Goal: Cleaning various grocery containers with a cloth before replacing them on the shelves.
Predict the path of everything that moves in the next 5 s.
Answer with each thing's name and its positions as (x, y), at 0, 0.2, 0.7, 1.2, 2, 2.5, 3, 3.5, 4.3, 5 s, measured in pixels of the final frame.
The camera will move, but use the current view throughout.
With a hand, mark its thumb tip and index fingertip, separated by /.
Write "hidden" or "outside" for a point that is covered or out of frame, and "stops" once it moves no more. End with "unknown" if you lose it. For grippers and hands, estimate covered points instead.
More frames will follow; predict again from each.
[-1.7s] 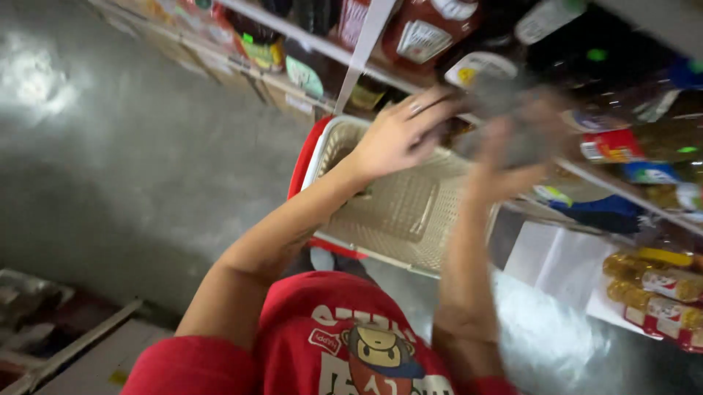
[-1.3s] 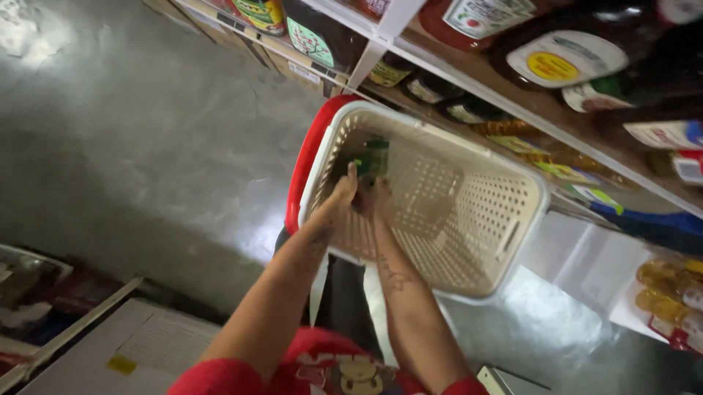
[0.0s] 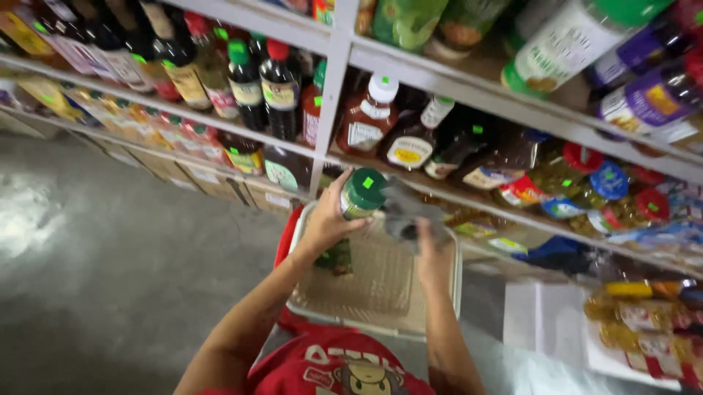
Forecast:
grey cleaning cloth: (411, 214) (389, 199) (406, 162) (408, 165) (413, 164) (461, 195) (422, 218) (433, 171) (421, 207) (411, 153)
green-lidded seasoning jar: (361, 194) (372, 187) (373, 184) (385, 174) (383, 180) (388, 189) (399, 188) (394, 190) (395, 181) (399, 197)
left hand: (374, 225)/(352, 167) (392, 200)/(367, 161) (378, 179)/(363, 153) (391, 160)/(379, 147) (397, 162)/(393, 151) (370, 152)/(386, 159) (386, 164)/(389, 143) (413, 169)/(401, 154) (406, 168)/(405, 144) (417, 228)/(400, 177)
right hand: (411, 221)/(420, 227) (383, 224)/(395, 219) (393, 178)/(400, 164) (393, 183)/(415, 153) (398, 178)/(420, 140) (474, 208)/(463, 172) (431, 188)/(421, 177) (422, 186)/(426, 166) (436, 168)/(409, 160) (406, 170)/(416, 154)

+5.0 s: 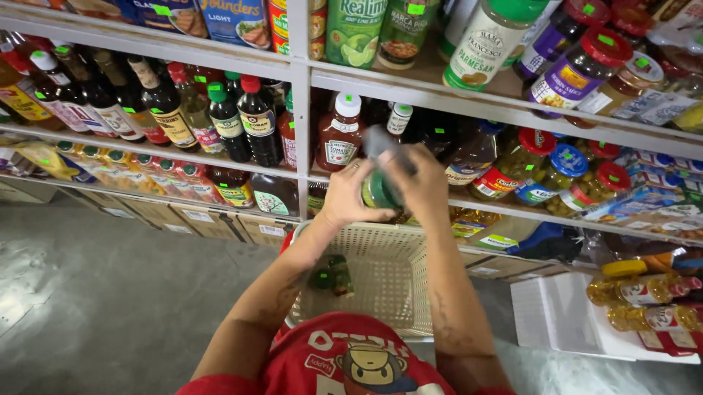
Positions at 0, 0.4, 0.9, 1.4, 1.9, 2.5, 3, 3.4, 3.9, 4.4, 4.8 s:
grey cleaning cloth: (384, 148) (390, 160) (402, 176) (398, 210) (375, 169) (388, 169) (394, 173) (403, 180) (393, 205) (396, 204) (408, 186)
green-lidded seasoning jar: (379, 189) (369, 168) (382, 163) (384, 166) (370, 152) (375, 151) (374, 156) (378, 163) (384, 156) (377, 167) (385, 172)
left hand: (398, 215)/(378, 172) (377, 158)/(369, 143) (376, 137)/(367, 134) (366, 137)/(367, 129) (369, 133)/(365, 134) (385, 142)/(368, 127) (390, 147)/(377, 137) (378, 145)/(379, 142) (373, 134)/(359, 120) (373, 141)/(372, 125) (388, 148)/(379, 138)
right hand: (381, 162)/(390, 149) (390, 172)/(392, 153) (402, 168)/(411, 153) (408, 170)/(391, 165) (368, 179)/(380, 157) (384, 170)/(405, 139) (386, 166)/(407, 141) (398, 176)/(392, 165) (409, 169)/(398, 161) (406, 159)/(386, 153) (409, 151)/(404, 148)

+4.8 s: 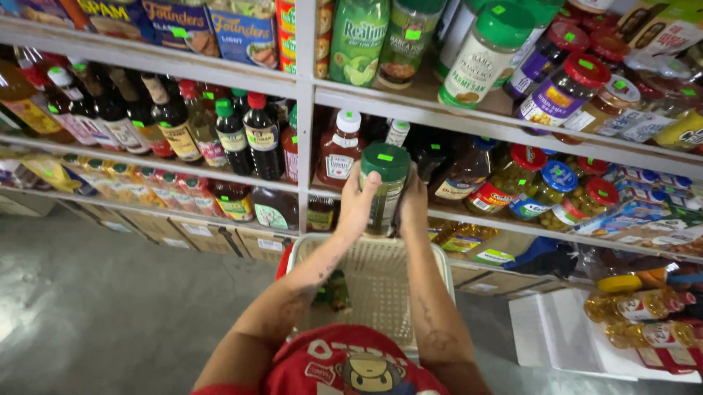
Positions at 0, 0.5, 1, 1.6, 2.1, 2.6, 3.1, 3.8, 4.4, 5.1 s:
grey cleaning cloth: (404, 200) (382, 226) (411, 163) (411, 189) (407, 185) (401, 95) (397, 104) (396, 101) (397, 98) (399, 93)
green-lidded seasoning jar: (382, 187) (370, 176) (382, 178) (383, 166) (450, 130) (426, 31) (421, 31) (407, 26) (409, 21) (409, 9)
left hand: (385, 163)/(376, 154) (349, 143)/(356, 139) (381, 159)/(385, 142) (383, 166)/(379, 131) (424, 184)/(443, 62) (405, 74)/(391, 21) (398, 78)/(372, 61) (388, 73)/(371, 65) (383, 73)/(375, 67) (396, 63)/(379, 61)
right hand: (404, 166)/(400, 164) (401, 179)/(375, 172) (401, 160)/(409, 143) (413, 178)/(413, 160) (395, 153)/(416, 125) (400, 81)/(438, 51) (390, 82)/(432, 68) (396, 87)/(425, 84) (395, 78)/(422, 81) (415, 62)/(422, 68)

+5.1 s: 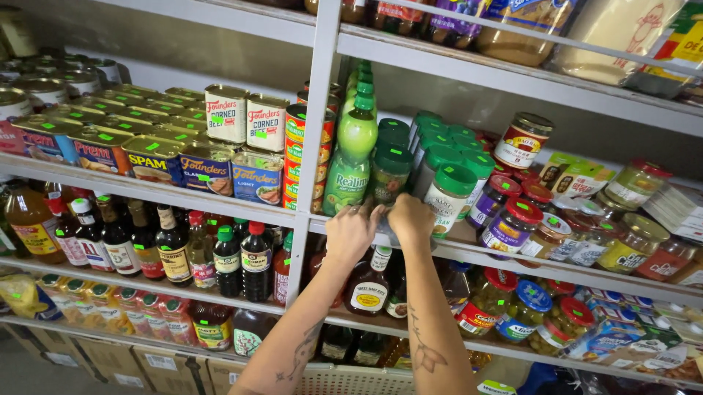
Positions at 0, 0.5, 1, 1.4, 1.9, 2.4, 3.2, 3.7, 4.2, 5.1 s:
grey cleaning cloth: (384, 228) (385, 228) (386, 251) (354, 372) outside outside (351, 356) (328, 336) (370, 353) (385, 314)
green-lidded seasoning jar: (389, 176) (389, 174) (389, 195) hidden hidden hidden (373, 198) stops
green-lidded seasoning jar: outside outside outside outside outside outside (350, 330) (333, 298) (339, 320) (373, 309)
left hand: (382, 207)/(369, 206) (378, 206)/(370, 205) (384, 233)/(379, 223) (348, 392)/(345, 366) outside outside (353, 344)/(332, 320) (320, 320)/(331, 301) (336, 307)/(327, 291) (381, 311)/(362, 297)
right hand: (395, 207)/(401, 212) (399, 206)/(401, 212) (396, 224)/(406, 232) (341, 370)/(360, 348) outside outside (359, 369)/(351, 367) (332, 352)/(339, 323) (368, 312)/(361, 312) (376, 324)/(396, 296)

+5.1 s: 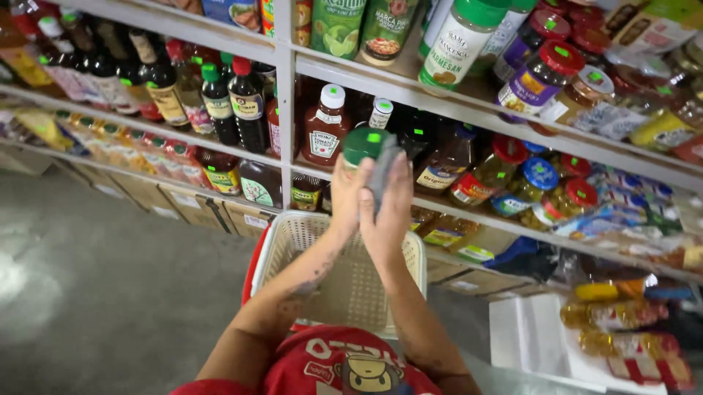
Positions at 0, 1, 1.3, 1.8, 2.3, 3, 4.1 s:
grey cleaning cloth: (383, 170) (369, 164) (366, 179) (383, 162) (368, 154) (388, 151) (386, 173)
green-lidded seasoning jar: (366, 165) (339, 143) (336, 157) (359, 162) (357, 143) (362, 157) (364, 159)
left hand: (380, 166)/(363, 150) (336, 134)/(326, 121) (335, 133)/(330, 134) (357, 142)/(352, 141) (365, 136)/(362, 132) (364, 141)/(369, 134) (346, 130)/(365, 130)
right hand: (372, 179)/(398, 152) (366, 160)/(367, 152) (364, 143)/(358, 144) (377, 162)/(388, 142) (365, 156)/(393, 122) (385, 154)/(399, 116) (394, 144)/(383, 127)

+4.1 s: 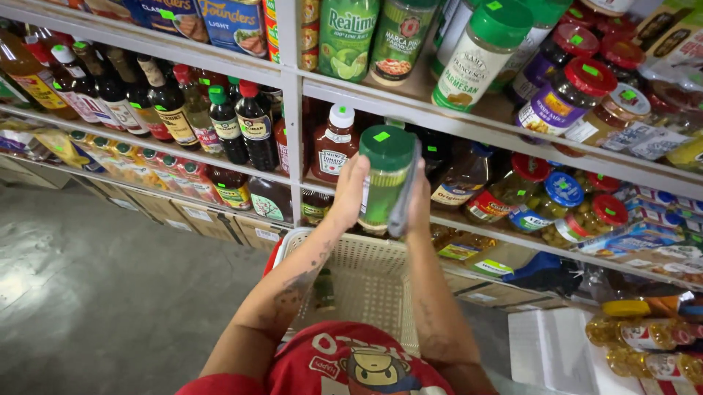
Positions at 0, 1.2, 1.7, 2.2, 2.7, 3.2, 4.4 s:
grey cleaning cloth: (405, 192) (377, 187) (400, 225) (391, 212) (379, 176) (399, 157) (405, 186)
green-lidded seasoning jar: (384, 179) (367, 165) (382, 173) (380, 160) (372, 154) (382, 191) (383, 163)
left hand: (366, 149)/(385, 148) (381, 149)/(368, 145) (375, 146)/(366, 130) (395, 180)/(379, 133) (377, 151)/(374, 145) (393, 182)/(388, 159) (392, 164)/(379, 138)
right hand: (415, 164)/(403, 146) (360, 196)/(382, 162) (411, 170)/(389, 175) (418, 162)/(382, 153) (367, 184)/(392, 152) (395, 164)/(395, 141) (419, 167)/(391, 159)

